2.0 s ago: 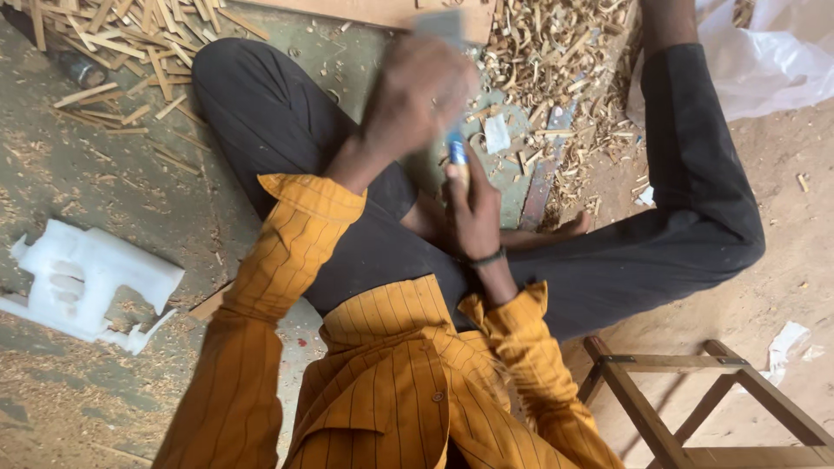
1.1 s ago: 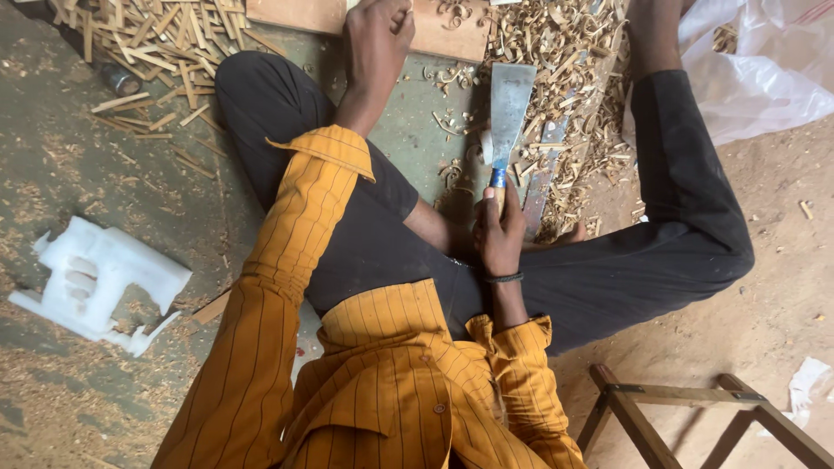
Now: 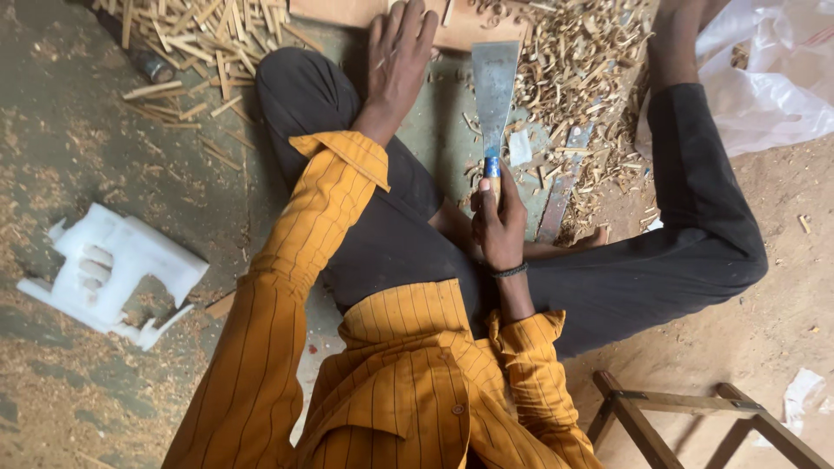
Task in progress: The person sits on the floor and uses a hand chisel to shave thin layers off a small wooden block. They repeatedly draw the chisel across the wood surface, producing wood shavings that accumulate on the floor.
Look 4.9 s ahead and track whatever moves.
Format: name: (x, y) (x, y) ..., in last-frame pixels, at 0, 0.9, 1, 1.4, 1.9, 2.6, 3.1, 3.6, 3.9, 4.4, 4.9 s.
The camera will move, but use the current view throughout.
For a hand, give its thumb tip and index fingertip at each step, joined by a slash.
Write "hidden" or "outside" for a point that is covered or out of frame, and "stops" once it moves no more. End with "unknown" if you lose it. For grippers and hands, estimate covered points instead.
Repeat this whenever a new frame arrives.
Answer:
wide-bladed chisel with blue collar: (493, 137) (436, 121) (435, 121) (441, 94) (472, 117) (587, 166) (570, 176) (566, 173) (570, 170) stops
left hand: (421, 43)/(426, 13) (480, 141)/(442, 152) (479, 144)/(442, 153) (482, 121)/(449, 130) (474, 81)/(475, 79) outside outside outside outside outside (453, 18)/(459, 9)
right hand: (487, 183)/(492, 158) (438, 167)/(430, 165) (439, 169)/(430, 167) (444, 146)/(440, 137) (477, 167)/(484, 142) (562, 208)/(561, 185) (551, 214)/(551, 190) (548, 211)/(552, 187) (549, 209)/(553, 186) (557, 204)/(550, 198) (556, 202)/(551, 195)

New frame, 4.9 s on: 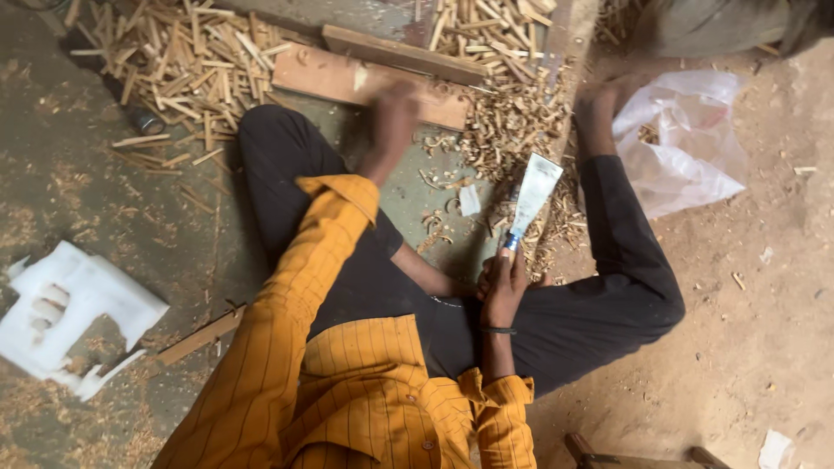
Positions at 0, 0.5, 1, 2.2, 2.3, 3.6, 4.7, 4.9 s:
wide-bladed chisel with blue collar: (520, 224) (489, 206) (392, 199) (446, 185) (453, 191) (397, 191) (520, 232) (512, 227)
small thin wooden strip: (431, 43) (408, 76) (402, 94) (402, 94) (402, 94) (402, 94) hidden hidden
left hand: (415, 97)/(420, 91) (414, 89)/(405, 79) (445, 225)/(401, 223) (444, 174)/(433, 179) (428, 141)/(424, 152) (436, 216)/(405, 221) (334, 93)/(333, 84) (245, 79)/(215, 66)
right hand: (506, 252)/(502, 246) (477, 244)/(494, 218) (397, 237)/(391, 243) (438, 226)/(428, 224) (448, 233)/(446, 219) (404, 235)/(397, 244) (513, 269)/(492, 277) (506, 262)/(492, 249)

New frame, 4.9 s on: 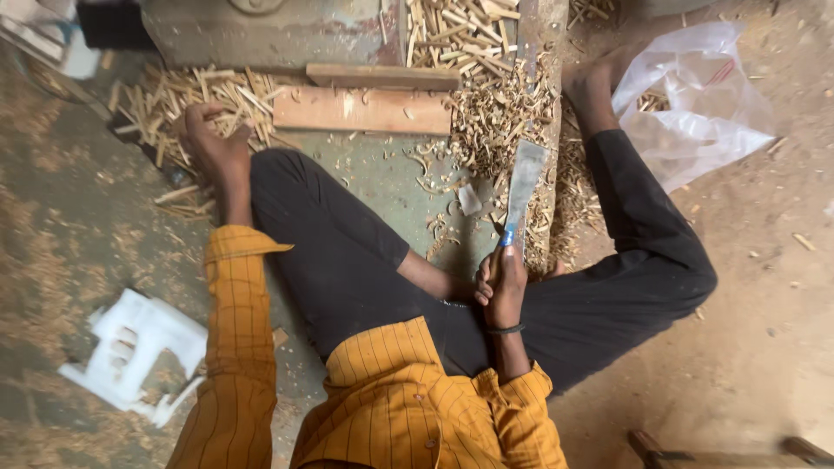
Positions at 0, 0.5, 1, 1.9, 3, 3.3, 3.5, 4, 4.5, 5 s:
wide-bladed chisel with blue collar: (513, 215) (507, 221) (510, 217) (502, 214) (497, 211) (448, 191) (403, 191) (400, 191) (404, 161) (459, 202)
small thin wooden strip: hidden hidden (379, 75) (349, 100) (396, 98) (393, 100) (389, 104) (389, 104) (393, 103) (396, 103)
left hand: (250, 122)/(222, 116) (401, 3)/outside (376, 86)/(373, 70) (347, 105)/(342, 101) (398, 107)/(394, 99) (391, 111)/(385, 104) (447, 190)/(426, 197) (445, 204)/(409, 209) (442, 181)/(427, 180) (401, 115)/(393, 107)
right hand: (512, 250)/(497, 240) (486, 254)/(483, 244) (491, 249)/(486, 248) (489, 244)/(488, 236) (484, 244)/(489, 233) (442, 230)/(451, 209) (412, 228)/(419, 210) (403, 224)/(405, 219) (402, 202)/(407, 196) (453, 237)/(465, 214)

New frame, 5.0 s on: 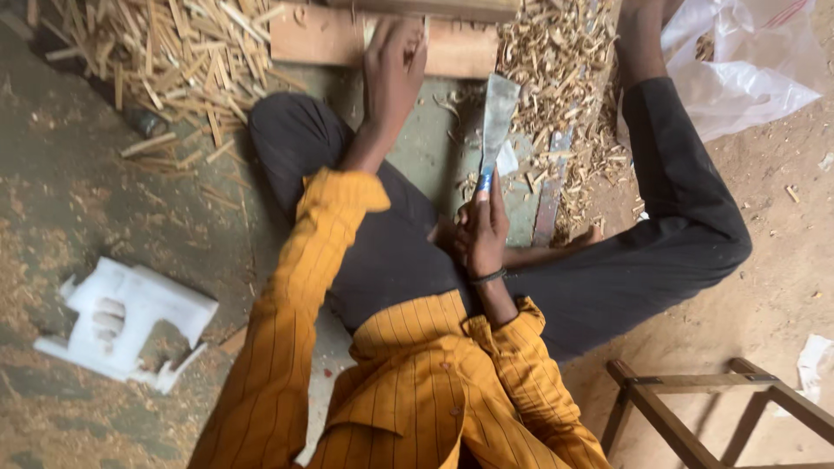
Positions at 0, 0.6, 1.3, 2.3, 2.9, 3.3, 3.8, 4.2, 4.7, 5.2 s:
wide-bladed chisel with blue collar: (490, 156) (450, 151) (419, 135) (537, 164) (589, 172) (573, 172) (567, 164) (562, 164) (533, 163) (464, 150)
small thin wooden strip: (426, 31) (418, 28) (418, 28) (409, 19) hidden hidden hidden hidden hidden hidden
left hand: (428, 47)/(421, 36) (429, 52)/(423, 63) (462, 151)/(425, 158) (400, 29)/(398, 20) outside unknown
right hand: (483, 196)/(493, 169) (452, 194)/(467, 157) (422, 177)/(422, 171) (530, 203)/(522, 194) (572, 206)/(570, 184) (558, 203)/(552, 187) (551, 197)/(558, 172) (542, 197)/(541, 186) (516, 196)/(535, 170) (460, 188)/(469, 156)

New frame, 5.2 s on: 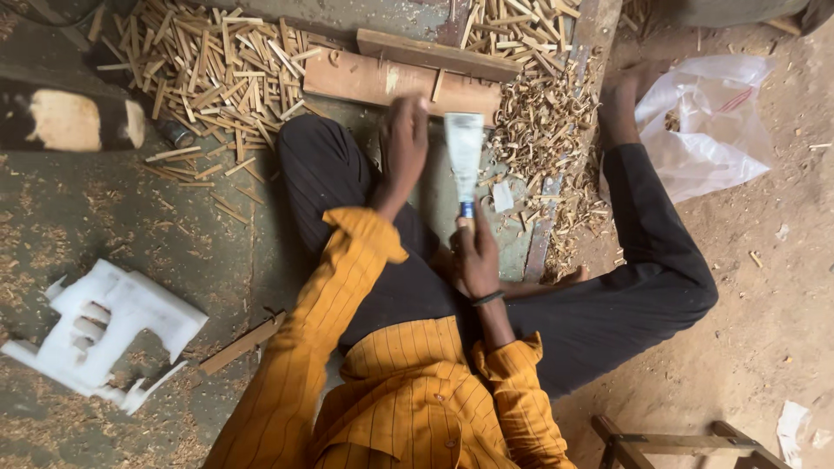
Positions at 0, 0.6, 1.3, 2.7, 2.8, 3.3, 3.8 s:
wide-bladed chisel with blue collar: (467, 190) (431, 179) (447, 184) (433, 175) (433, 177) (435, 146) (434, 174)
left hand: (424, 109)/(423, 96) (473, 195)/(439, 199) (483, 204)/(448, 204) (474, 195)/(443, 197) (476, 196)/(448, 198) (473, 165)/(448, 169) (476, 194)/(451, 191)
right hand: (461, 223)/(470, 196) (434, 215)/(432, 211) (444, 219)/(433, 226) (436, 208)/(433, 204) (435, 208)/(433, 206) (439, 180)/(435, 175) (437, 208)/(434, 205)

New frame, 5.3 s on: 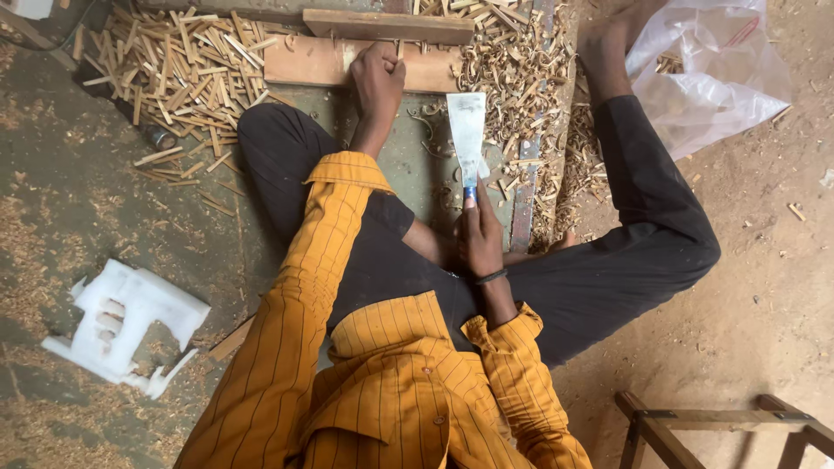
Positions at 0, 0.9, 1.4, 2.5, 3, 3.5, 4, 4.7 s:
wide-bladed chisel with blue collar: (469, 172) (419, 151) (421, 158) (439, 165) (425, 164) (417, 154) (422, 121) (525, 185)
left hand: (403, 57)/(395, 55) (455, 168)/(432, 180) (414, 98)/(410, 93) (379, 81)/(382, 66) (401, 94)/(407, 85) (454, 172)/(422, 181) (458, 146)/(433, 152) (416, 70)/(401, 49)
right hand: (470, 199)/(478, 172) (423, 192)/(426, 207) (425, 195)/(436, 165) (443, 199)/(454, 164) (429, 195)/(439, 163) (420, 190)/(423, 200) (427, 166)/(425, 178) (520, 215)/(513, 201)

